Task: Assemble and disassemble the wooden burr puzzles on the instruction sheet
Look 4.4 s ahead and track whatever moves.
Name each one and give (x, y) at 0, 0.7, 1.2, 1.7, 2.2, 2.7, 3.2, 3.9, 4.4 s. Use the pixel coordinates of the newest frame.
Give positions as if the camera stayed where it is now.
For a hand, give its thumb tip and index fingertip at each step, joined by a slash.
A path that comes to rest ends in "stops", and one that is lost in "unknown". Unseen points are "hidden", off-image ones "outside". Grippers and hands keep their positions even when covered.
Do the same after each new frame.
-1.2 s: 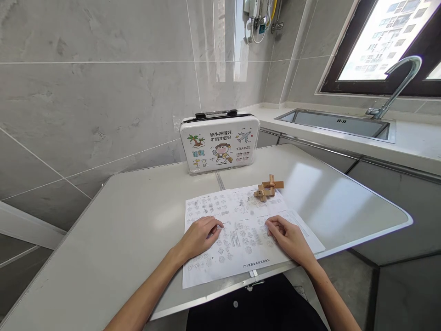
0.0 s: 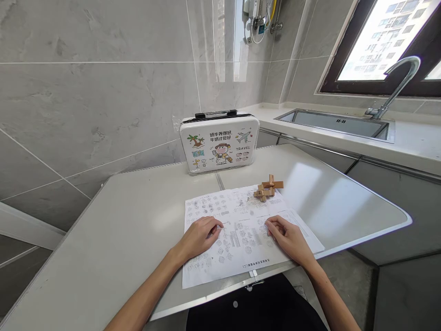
right hand: (267, 222)/(267, 227) (267, 222)/(267, 228) (267, 222)/(267, 228) (267, 222)/(267, 228) (267, 222)/(267, 228) (267, 222)/(267, 227) (267, 222)/(267, 228) (267, 222)/(267, 227) (282, 186)/(291, 181)

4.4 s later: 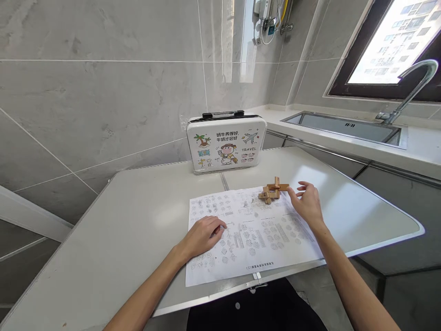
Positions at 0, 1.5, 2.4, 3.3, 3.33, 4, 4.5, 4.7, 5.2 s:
flat wooden slat burr puzzle: (278, 187) (215, 212) (215, 215) (213, 213) (213, 213) (212, 217) (202, 208) (202, 209) (210, 214)
left hand: (223, 230)/(228, 231) (223, 224)/(213, 199) (223, 227)/(216, 203) (221, 220)/(214, 203) (221, 219)/(214, 203) (212, 208)/(214, 208) (198, 199)/(207, 201) (198, 198)/(208, 204) (205, 202)/(216, 204)
right hand: (289, 188)/(298, 183) (224, 207)/(222, 209) (222, 209)/(222, 214) (223, 212)/(222, 216) (223, 212)/(222, 216) (222, 215)/(222, 218) (223, 210)/(221, 210) (225, 208)/(222, 207) (225, 215)/(219, 206)

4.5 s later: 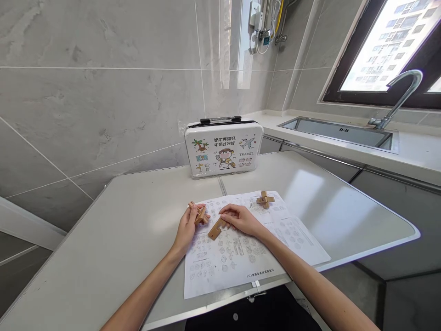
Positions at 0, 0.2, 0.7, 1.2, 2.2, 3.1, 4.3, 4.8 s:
flat wooden slat burr puzzle: (200, 214) (200, 215) (208, 220) (209, 223) (210, 225) (209, 225) hidden hidden
left hand: (196, 204)/(205, 207) (196, 204)/(205, 210) (203, 208)/(214, 210) (206, 212)/(214, 217) (211, 212)/(219, 219) (207, 210)/(214, 220) (207, 212)/(207, 217) (209, 216)/(207, 210)
right hand: (221, 216)/(220, 215) (223, 213)/(220, 213) (223, 221)/(217, 211) (214, 235)/(210, 222) (214, 240)/(209, 231) (216, 236)/(210, 227) (224, 209)/(225, 214) (232, 207)/(230, 205)

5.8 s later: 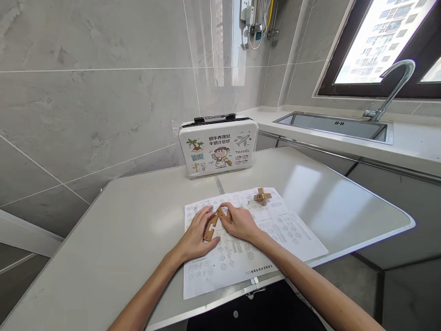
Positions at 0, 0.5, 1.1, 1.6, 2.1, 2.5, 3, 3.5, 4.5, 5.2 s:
C-notched wooden slat: (211, 228) (209, 223) (208, 226) (199, 216) (196, 213) (195, 212) (196, 211) hidden hidden (193, 206)
slotted wooden slat: (223, 219) (222, 222) (214, 225) (204, 213) (202, 210) (201, 208) (202, 208) (202, 208) (202, 202) (202, 202)
left hand: (217, 238)/(218, 214) (214, 229)/(213, 210) (218, 235)/(217, 211) (209, 221)/(206, 204) (206, 219)/(203, 202) (205, 218)/(197, 203) (205, 218)/(198, 202) (206, 216)/(199, 199) (209, 220)/(211, 209) (209, 222)/(213, 217)
right hand: (222, 216)/(220, 209) (220, 218)/(217, 210) (218, 218)/(212, 212) (218, 220)/(212, 212) (218, 220)/(213, 213) stops

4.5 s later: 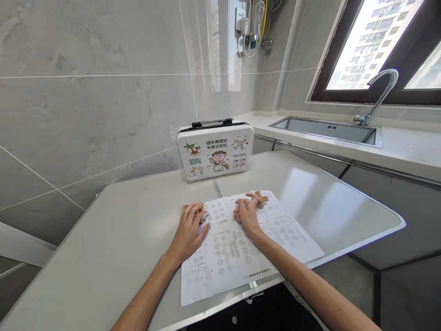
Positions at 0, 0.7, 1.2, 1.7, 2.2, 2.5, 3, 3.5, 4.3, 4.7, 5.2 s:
wooden block burr puzzle: hidden (257, 198) (238, 194) (215, 221) (209, 219) (208, 219) (208, 220) stops
left hand: (207, 224)/(210, 213) (208, 227)/(211, 222) (208, 227)/(212, 222) (215, 232)/(211, 211) (214, 231)/(208, 211) (213, 230)/(207, 210) (211, 234)/(208, 211) (213, 231)/(208, 206) stops

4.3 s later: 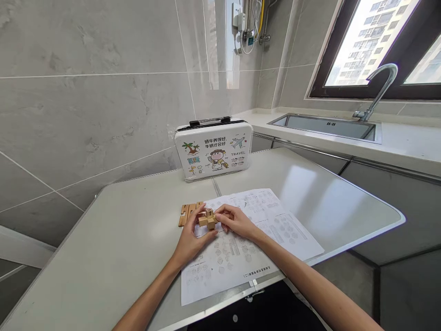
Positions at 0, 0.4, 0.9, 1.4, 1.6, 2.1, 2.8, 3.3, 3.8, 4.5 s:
wooden block burr puzzle: (208, 220) (207, 219) (208, 221) (209, 224) (209, 224) (209, 222) (207, 219) (213, 210) (217, 203) (211, 215)
left hand: (216, 230)/(207, 206) (215, 228)/(206, 207) (215, 230)/(210, 210) (215, 231)/(214, 213) (215, 231)/(214, 212) (218, 232)/(212, 209) (214, 232)/(211, 207) (216, 231)/(210, 209) (218, 237)/(217, 218) (210, 222)/(212, 218)
right hand: (215, 217)/(215, 218) (215, 217)/(215, 213) (214, 217)/(216, 219) (214, 216)/(222, 223) (214, 217)/(222, 223) (219, 209)/(222, 222) (215, 217)/(219, 228) (223, 208)/(223, 217) (226, 202)/(223, 209) (218, 214)/(223, 223)

